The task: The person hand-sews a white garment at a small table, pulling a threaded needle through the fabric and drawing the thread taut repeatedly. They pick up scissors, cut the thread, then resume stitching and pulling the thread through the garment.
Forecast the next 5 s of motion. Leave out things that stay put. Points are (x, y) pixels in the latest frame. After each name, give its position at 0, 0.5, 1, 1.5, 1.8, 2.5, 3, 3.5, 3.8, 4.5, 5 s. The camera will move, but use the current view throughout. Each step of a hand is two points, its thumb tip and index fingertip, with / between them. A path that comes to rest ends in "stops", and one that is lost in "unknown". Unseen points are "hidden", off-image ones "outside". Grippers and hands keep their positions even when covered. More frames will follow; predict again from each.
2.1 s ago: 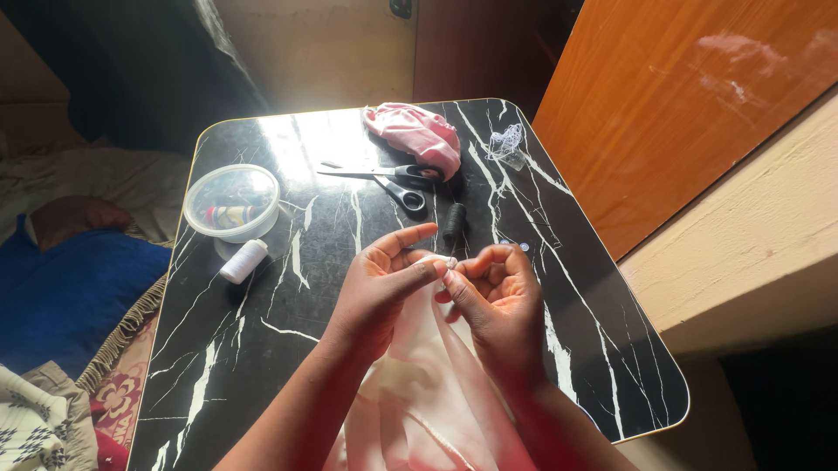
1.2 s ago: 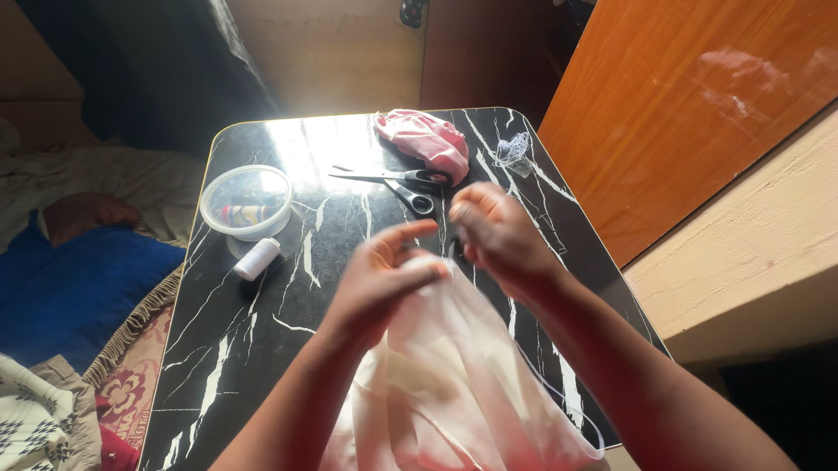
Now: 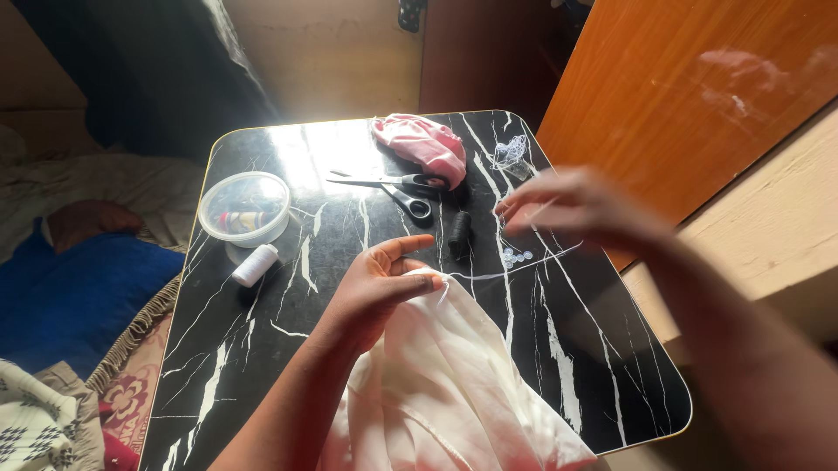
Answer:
white satin garment: (432, 390) (429, 392) (434, 391) (433, 387) (432, 384) (429, 385) (420, 380) (415, 379) (412, 379) (420, 380) (421, 381)
needle with white thread: (504, 229) (461, 250) (489, 204) (459, 286) (454, 288) (453, 285) (437, 278) (434, 272) (435, 273) (442, 270) (443, 267)
left hand: (435, 280)/(433, 242) (434, 281)/(434, 244) (435, 282)/(435, 245) (432, 274)/(433, 242) (434, 276)/(434, 240) (440, 281)/(435, 228) (425, 262)/(416, 212) (423, 257)/(408, 207) (422, 256)/(411, 216) (427, 260)/(426, 233) (429, 258)/(426, 232)
right hand: (534, 212)/(518, 202) (464, 252)/(469, 248) (493, 202)/(487, 199) (461, 296)/(461, 290) (457, 300)/(456, 292) (454, 299)/(452, 289) (439, 288)/(437, 284) (436, 283)/(434, 284) (437, 283)/(436, 285) (440, 279)/(444, 278) (439, 281)/(442, 280)

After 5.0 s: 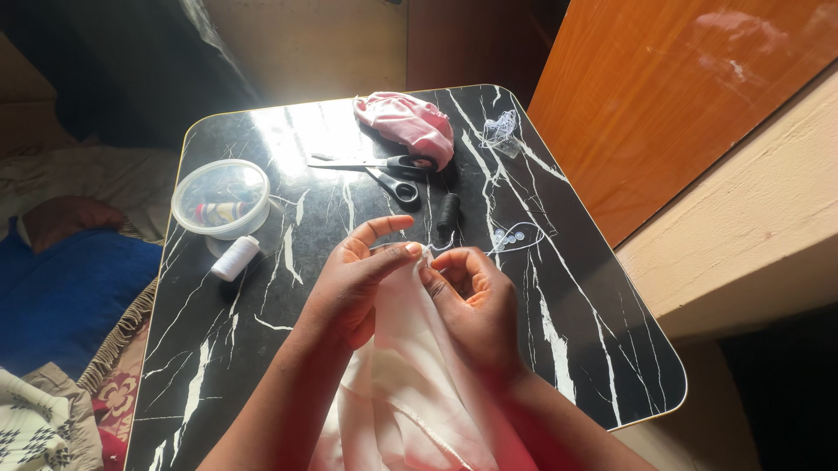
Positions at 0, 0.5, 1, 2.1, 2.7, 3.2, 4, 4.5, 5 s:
white satin garment: (409, 377) (420, 381) (418, 384) (410, 383) (416, 388) stops
needle with white thread: (428, 258) (436, 257) (416, 253) (433, 267) (429, 253) (516, 162) (460, 256) (480, 235) (548, 216)
left hand: (413, 250)/(411, 221) (416, 259)/(414, 223) (422, 266)/(419, 227) (415, 260)/(414, 222) (418, 261)/(411, 220) (420, 273)/(418, 227) (413, 270)/(410, 224) (411, 271)/(409, 226) (410, 263)/(412, 226)
right hand: (424, 273)/(428, 271) (446, 270)/(440, 245) (424, 251)/(418, 237) (428, 283)/(426, 291) (438, 255)/(436, 258) (543, 134)/(538, 135) (483, 253)/(474, 230) (488, 235)/(487, 240) (562, 215)/(560, 214)

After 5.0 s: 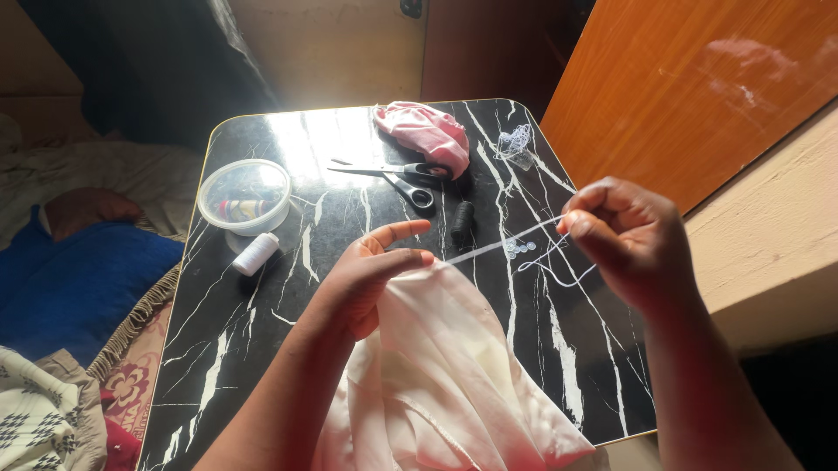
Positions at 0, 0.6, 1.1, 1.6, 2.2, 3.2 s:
needle with white thread: (560, 220) (561, 233) (474, 259) (454, 268) (470, 260) (457, 273)
left hand: (426, 260)/(428, 227) (425, 273)/(426, 231) (415, 251)/(411, 208) (422, 253)/(411, 204) (426, 263)/(416, 199) (436, 270)/(420, 200)
right hand: (574, 218)/(572, 218) (578, 233)/(576, 230) (478, 276)/(477, 265) (460, 273)/(457, 270) (470, 268)/(478, 252) (463, 281)/(466, 273)

